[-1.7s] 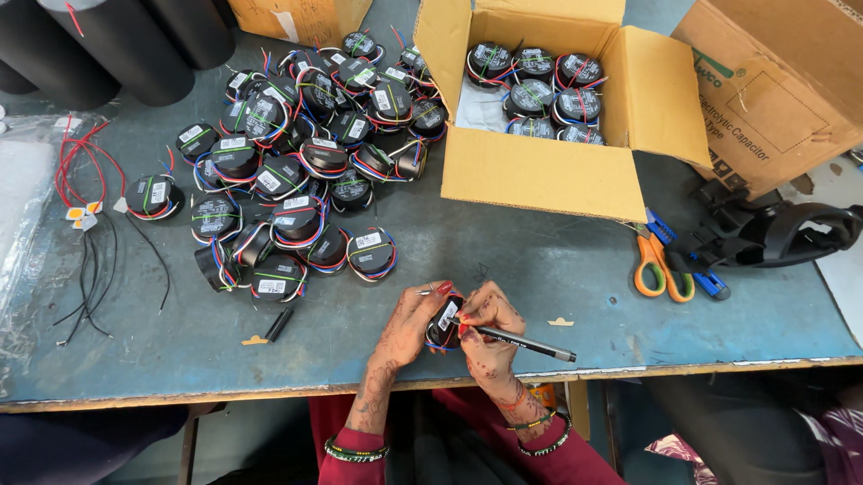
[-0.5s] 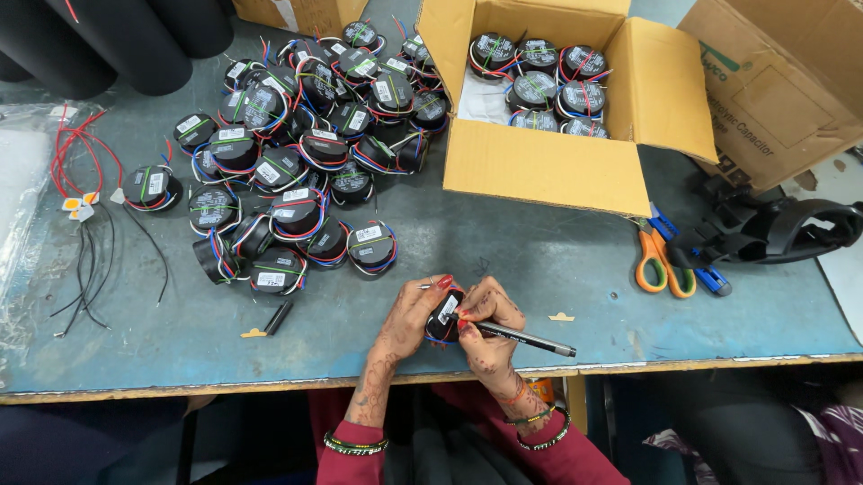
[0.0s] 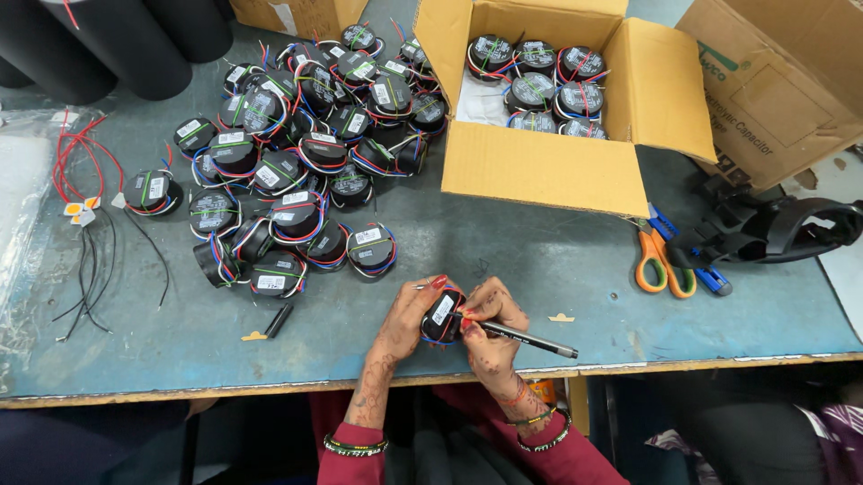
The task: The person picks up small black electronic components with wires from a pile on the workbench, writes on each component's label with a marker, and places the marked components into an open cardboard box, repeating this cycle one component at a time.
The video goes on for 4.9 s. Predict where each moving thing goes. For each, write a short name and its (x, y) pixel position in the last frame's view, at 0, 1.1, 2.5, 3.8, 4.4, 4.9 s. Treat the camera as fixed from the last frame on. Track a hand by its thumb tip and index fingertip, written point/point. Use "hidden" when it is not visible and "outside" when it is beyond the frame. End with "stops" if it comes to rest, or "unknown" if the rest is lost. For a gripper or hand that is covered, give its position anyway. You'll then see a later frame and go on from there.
black marker pen: (526, 338) (526, 334) (548, 312) (527, 330) (554, 319) (531, 328)
round black wired component: (441, 314) (442, 313) (389, 221) hidden (343, 95) (343, 95)
round black wired component: (531, 90) (531, 90) (531, 90) (519, 69) (424, 280) (447, 312)
left hand: (436, 283)/(457, 304) (440, 283)/(455, 302) (343, 206)/(381, 205) (477, 57)/(494, 46) (395, 244)/(432, 257) (457, 265)/(456, 300)
right hand: (470, 322)/(475, 320) (470, 316)/(474, 317) (508, 295)/(515, 299) (501, 304)/(504, 303) (515, 294)/(520, 295) (479, 315)/(482, 318)

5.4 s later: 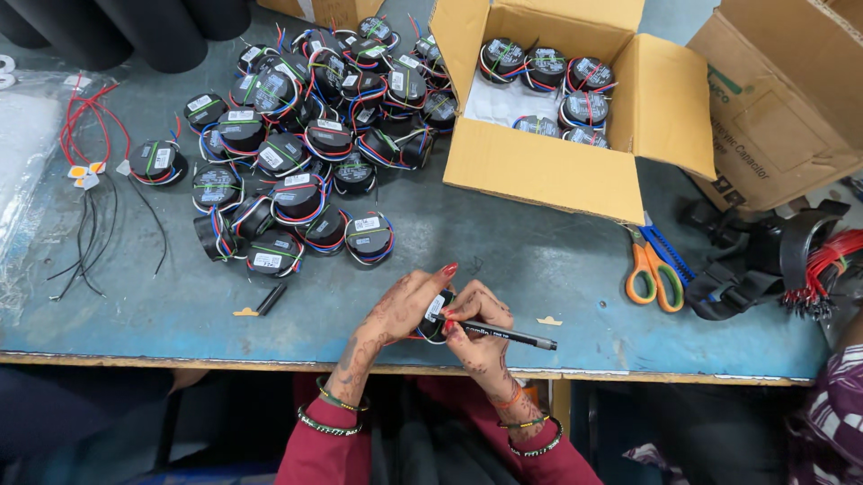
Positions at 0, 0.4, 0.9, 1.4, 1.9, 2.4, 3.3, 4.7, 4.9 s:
black marker pen: (503, 333) (502, 333) (501, 332) (503, 332) (502, 328) (503, 326) (536, 331) (516, 346) (514, 346)
round black wired component: (434, 317) (435, 316) (436, 316) (436, 316) (436, 316) (435, 317) (442, 314) (351, 103) (351, 103)
left hand: (438, 296)/(453, 271) (435, 298)/(452, 272) (435, 297)/(452, 272) (436, 299)/(450, 274) (435, 302)/(450, 274) (435, 302)/(450, 273) (440, 286)/(448, 285) (514, 143)/(514, 120) (515, 143)/(508, 114)
right hand: (447, 322)/(454, 320) (446, 326)/(452, 318) (448, 321)/(456, 319) (448, 318)/(455, 316) (448, 317)/(455, 314) (448, 312)/(455, 310) (487, 308)/(494, 310) (475, 326)/(483, 321) (474, 327)/(482, 322)

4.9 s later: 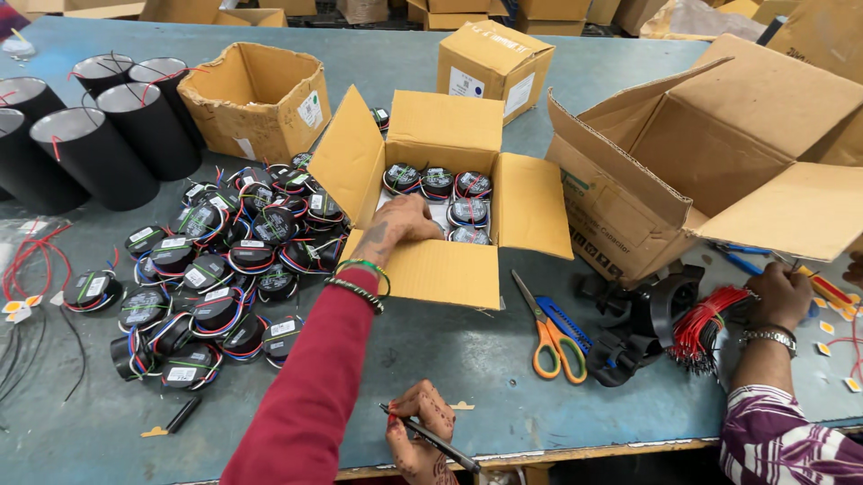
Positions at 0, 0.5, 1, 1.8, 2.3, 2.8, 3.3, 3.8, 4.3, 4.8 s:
black marker pen: (433, 438) (431, 438) (454, 425) (450, 427) (448, 430) (444, 431) (435, 408) (424, 434) stops
round black wired component: hidden (391, 234) (334, 386) (334, 375) (345, 370) (363, 390) (364, 401) (369, 405) stops
left hand: (430, 242)/(424, 218) (350, 211)/(394, 202) (307, 362)/(351, 366) (305, 357)/(344, 357) (316, 353)/(354, 346) (376, 416)/(362, 358) (368, 426)/(370, 356) (371, 431)/(375, 365) stops
right hand: (392, 421)/(400, 415) (398, 416)/(402, 413) (423, 396)/(420, 394) (417, 395)/(415, 394) (415, 403)/(412, 400) (407, 403)/(407, 400) (385, 396)/(391, 397) (370, 415)/(384, 417) stops

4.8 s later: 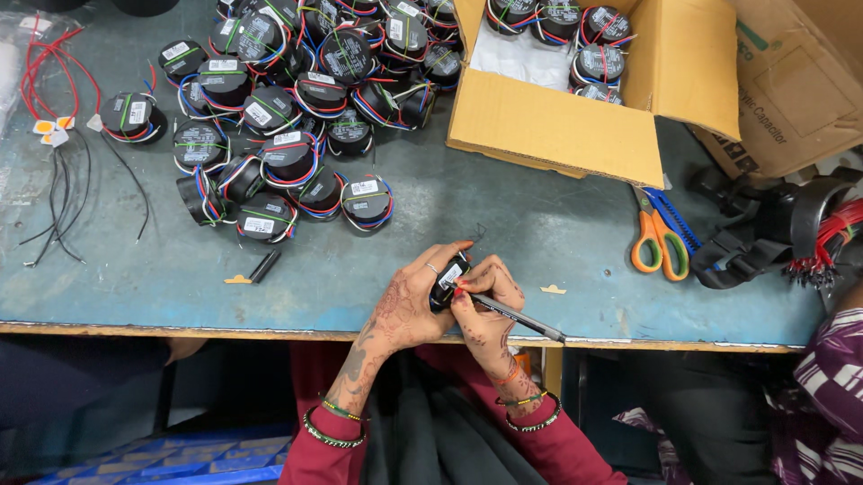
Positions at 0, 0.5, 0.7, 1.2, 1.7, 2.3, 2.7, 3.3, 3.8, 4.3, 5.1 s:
black marker pen: (512, 314) (511, 314) (514, 314) (513, 313) (513, 309) (522, 309) (560, 321) (543, 317) (535, 313) (531, 308) (551, 299)
round black wired component: (449, 280) (448, 281) (448, 282) (448, 281) (446, 281) (448, 280) (432, 258) (424, 71) (350, 140) stops
round black wired component: (599, 65) (599, 65) (599, 65) (599, 65) (599, 65) (599, 65) (599, 65) (599, 65) (583, 71) (584, 21) (421, 254)
left hand: (455, 307)/(467, 243) (457, 305)/(467, 243) (456, 309)/(466, 245) (456, 307)/(466, 245) (456, 307)/(466, 244) (451, 307)/(465, 244) (440, 276)/(443, 217) (452, 89)/(460, 38) (586, 91)/(581, 41) (598, 24)/outside (397, 243)/(414, 208)
right hand: (455, 291)/(470, 292) (456, 289)/(470, 293) (458, 289)/(471, 292) (458, 288)/(472, 291) (462, 285)/(474, 287) (473, 286)/(485, 289) (522, 284)/(528, 288) (506, 286)/(513, 289) (498, 287)/(504, 287) (497, 283)/(499, 286) (512, 270)/(515, 272)

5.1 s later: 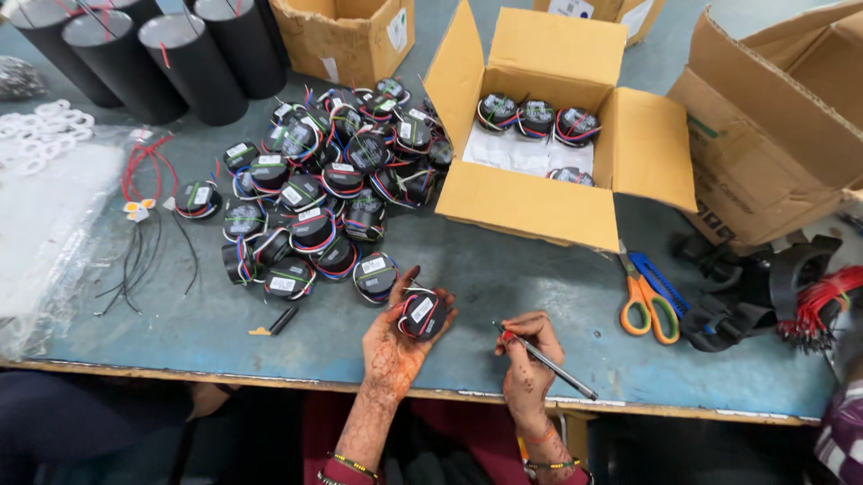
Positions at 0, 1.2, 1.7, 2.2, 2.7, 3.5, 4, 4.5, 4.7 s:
black marker pen: (547, 361) (525, 366) (523, 372) (519, 374) (518, 374) (508, 376) (511, 375) stops
round black wired component: (422, 314) (453, 338) stops
left hand: (398, 303)/(417, 272) (442, 303)/(463, 315) (438, 308)/(460, 314) stops
right hand: (509, 332)/(511, 333) (483, 344)/(482, 338) (474, 345)/(477, 346) (468, 353)/(472, 355) (465, 356)/(469, 356) (452, 357)/(461, 355) stops

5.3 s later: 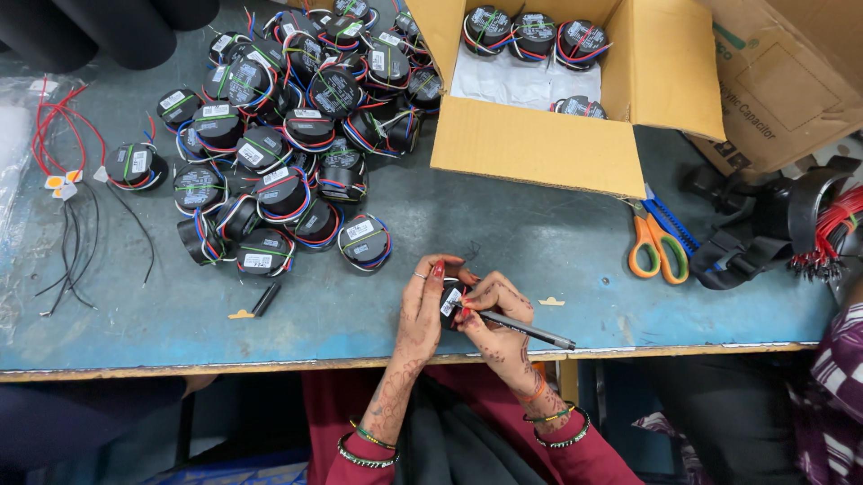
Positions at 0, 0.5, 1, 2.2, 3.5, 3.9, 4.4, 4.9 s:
black marker pen: (523, 327) (523, 325) (523, 326) (510, 320) (506, 314) (523, 311) (528, 312) (531, 317)
round black wired component: (452, 300) (452, 299) (452, 302) (308, 109) stops
round black wired component: (578, 108) (578, 108) (578, 108) (578, 108) (502, 102) (426, 255) (434, 274) (460, 288)
left hand: (437, 267)/(458, 263) (437, 267)/(458, 262) (436, 268)/(457, 263) (377, 18)/outside (468, 58)/(515, 65) (395, 220)/(436, 217) (414, 252)/(439, 239) (440, 268)/(464, 265)
right hand: (462, 309)/(470, 308) (463, 305)/(469, 306) (465, 307)/(470, 307) (468, 299)/(473, 304) (465, 296)/(470, 300) (480, 291)/(483, 293) (485, 293)/(486, 291) (485, 297)/(490, 300)

